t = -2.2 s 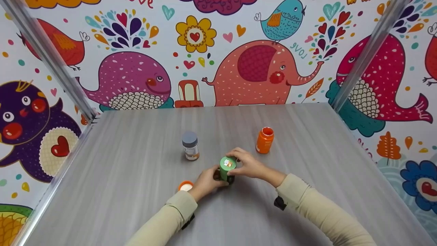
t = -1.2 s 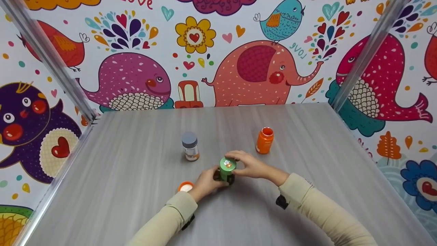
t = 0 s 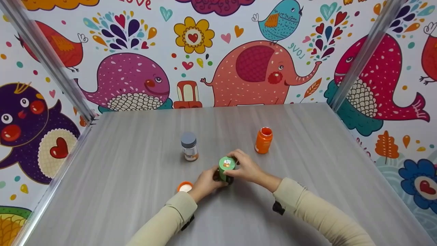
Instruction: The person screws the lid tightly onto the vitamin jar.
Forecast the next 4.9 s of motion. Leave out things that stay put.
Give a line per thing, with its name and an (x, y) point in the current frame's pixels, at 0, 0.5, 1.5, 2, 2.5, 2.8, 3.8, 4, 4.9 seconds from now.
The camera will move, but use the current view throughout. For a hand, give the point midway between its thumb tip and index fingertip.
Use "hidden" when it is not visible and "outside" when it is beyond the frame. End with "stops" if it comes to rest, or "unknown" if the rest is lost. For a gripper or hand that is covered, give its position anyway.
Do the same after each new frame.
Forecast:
green vitamin jar: (225, 176) (226, 176) (224, 176) (225, 176) (225, 175) (225, 158) (221, 149) stops
green lid: (227, 163) (227, 163) (226, 164) (227, 165) (228, 162) (227, 145) (222, 137) stops
left hand: (226, 178) (226, 178) (225, 179) (226, 179) (224, 177) (212, 173) (204, 175) (204, 177) (192, 182)
right hand: (225, 169) (225, 168) (226, 167) (228, 168) (226, 165) (226, 149) (221, 141) (222, 141) (269, 139)

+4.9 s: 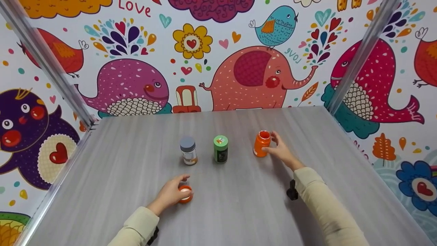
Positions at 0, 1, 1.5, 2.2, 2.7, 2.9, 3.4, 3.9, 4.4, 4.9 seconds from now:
orange vitamin jar: (262, 144) (262, 144) (255, 150) (237, 173) (233, 178) stops
orange lid: (185, 193) (184, 194) (184, 192) (189, 188) (198, 179) (202, 177) (214, 169) (220, 166) (221, 163) (227, 164)
left hand: (191, 186) (187, 196) (188, 196) (192, 191) (201, 182) (205, 180) (216, 172) (220, 168) (222, 167) (231, 167)
right hand: (267, 142) (262, 143) (256, 150) (237, 172) (233, 177) stops

